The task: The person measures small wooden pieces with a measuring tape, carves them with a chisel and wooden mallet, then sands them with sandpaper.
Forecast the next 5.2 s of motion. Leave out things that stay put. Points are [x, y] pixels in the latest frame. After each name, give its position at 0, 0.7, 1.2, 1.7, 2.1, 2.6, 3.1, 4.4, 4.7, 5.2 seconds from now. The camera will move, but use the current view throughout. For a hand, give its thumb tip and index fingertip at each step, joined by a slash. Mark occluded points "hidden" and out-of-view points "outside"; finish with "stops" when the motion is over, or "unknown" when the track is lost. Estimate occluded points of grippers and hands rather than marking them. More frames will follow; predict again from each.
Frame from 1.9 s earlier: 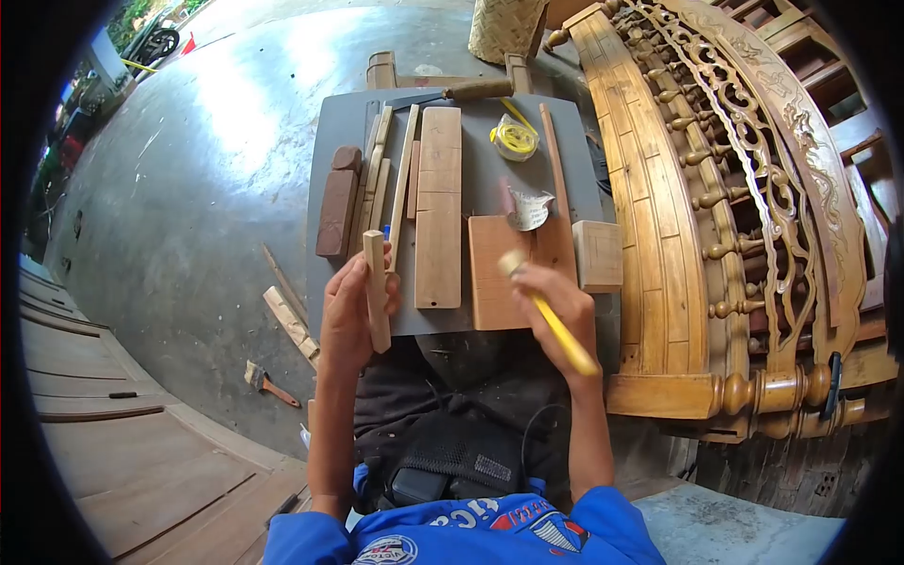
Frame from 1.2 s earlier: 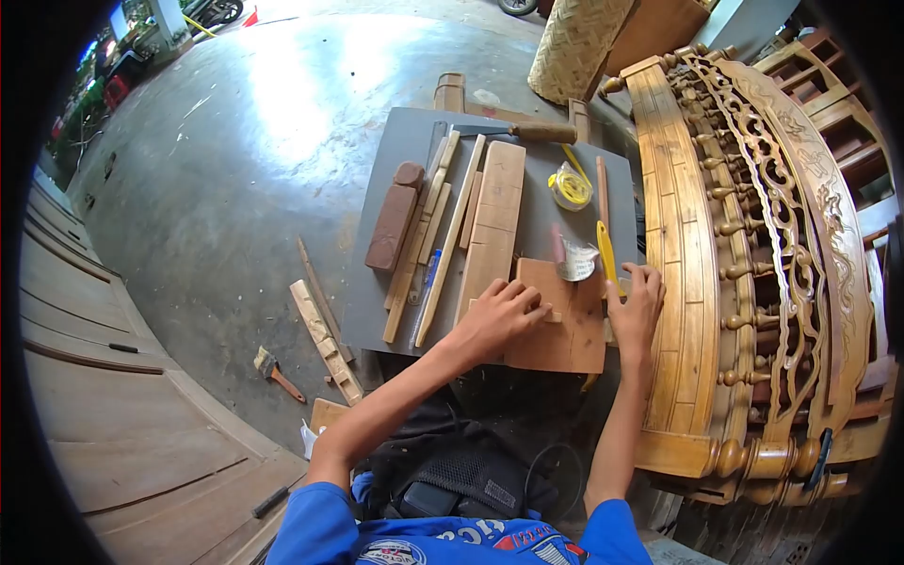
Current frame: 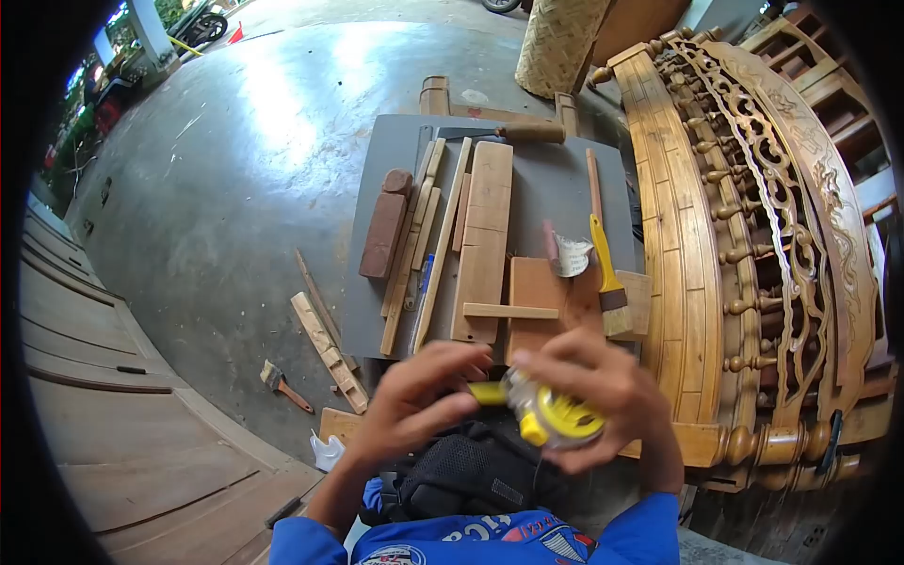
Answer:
yellow tape measure: [557, 412] [588, 359] [592, 321] [589, 312] [590, 308] [593, 299] [591, 303] [592, 291] [594, 293] [586, 303]
left hand: [478, 392]/[485, 359] [428, 354]/[431, 349] [455, 317]/[452, 315] [473, 309]/[464, 304] [470, 307]/[460, 305] [469, 312]/[471, 301] [470, 313]/[474, 303] [463, 327]/[466, 317] [457, 335]/[466, 303] [452, 326]/[458, 299]
right hand: [549, 449]/[521, 357] [584, 373]/[585, 346] [587, 321]/[593, 311] [586, 315]/[590, 305] [592, 308]/[592, 300] [597, 302]/[600, 292] [593, 302]/[594, 295] [594, 283]/[592, 275] [597, 284]/[597, 275] [588, 296]/[591, 288]

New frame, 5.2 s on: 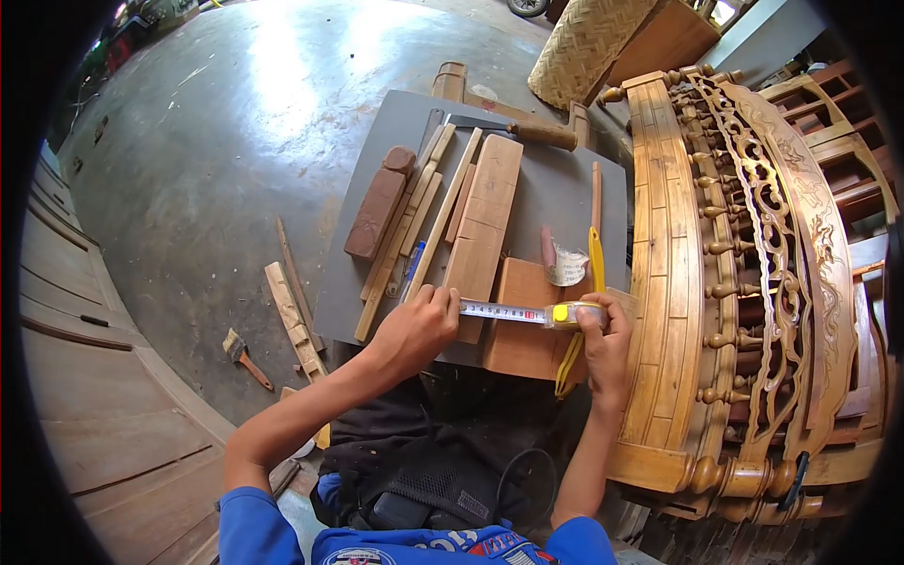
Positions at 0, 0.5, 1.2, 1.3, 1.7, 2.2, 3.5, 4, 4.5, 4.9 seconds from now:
yellow tape measure: [575, 315] [575, 319] [573, 323] [572, 325] [573, 329] [574, 332] [562, 350] [567, 338] [545, 343] [586, 329]
right hand: [581, 309]/[584, 301] [583, 315]/[585, 307] [580, 319]/[589, 310] [579, 320]/[589, 311] [580, 326]/[590, 319] [579, 331]/[592, 322] [538, 362]/[571, 329] [547, 343]/[571, 317] [531, 358]/[547, 324] [583, 344]/[573, 317]

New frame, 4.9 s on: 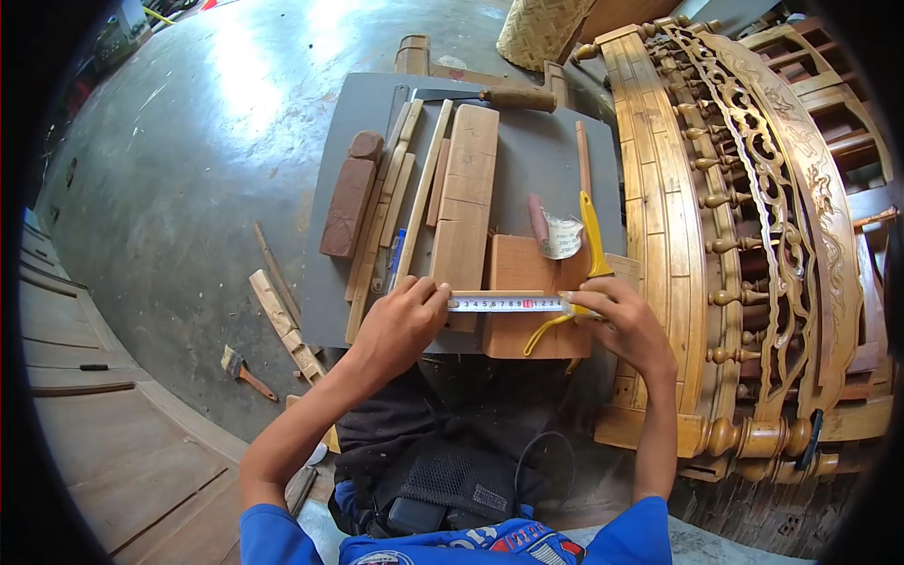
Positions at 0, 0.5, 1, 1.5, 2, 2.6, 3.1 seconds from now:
yellow tape measure: [589, 305] [573, 304] [569, 299] [569, 296] [570, 301] [595, 319] [436, 359]
left hand: [438, 313]/[443, 287] [439, 316]/[445, 289] [450, 319]/[448, 296] [438, 316]/[448, 284] [442, 301]/[452, 267] [461, 273]/[450, 234] [449, 377]/[417, 337]
right hand: [587, 320]/[574, 294] [565, 319]/[565, 298] [564, 315]/[552, 301] [561, 315]/[553, 300] [558, 315]/[557, 283] [575, 323]/[597, 293] [425, 377]/[447, 352]

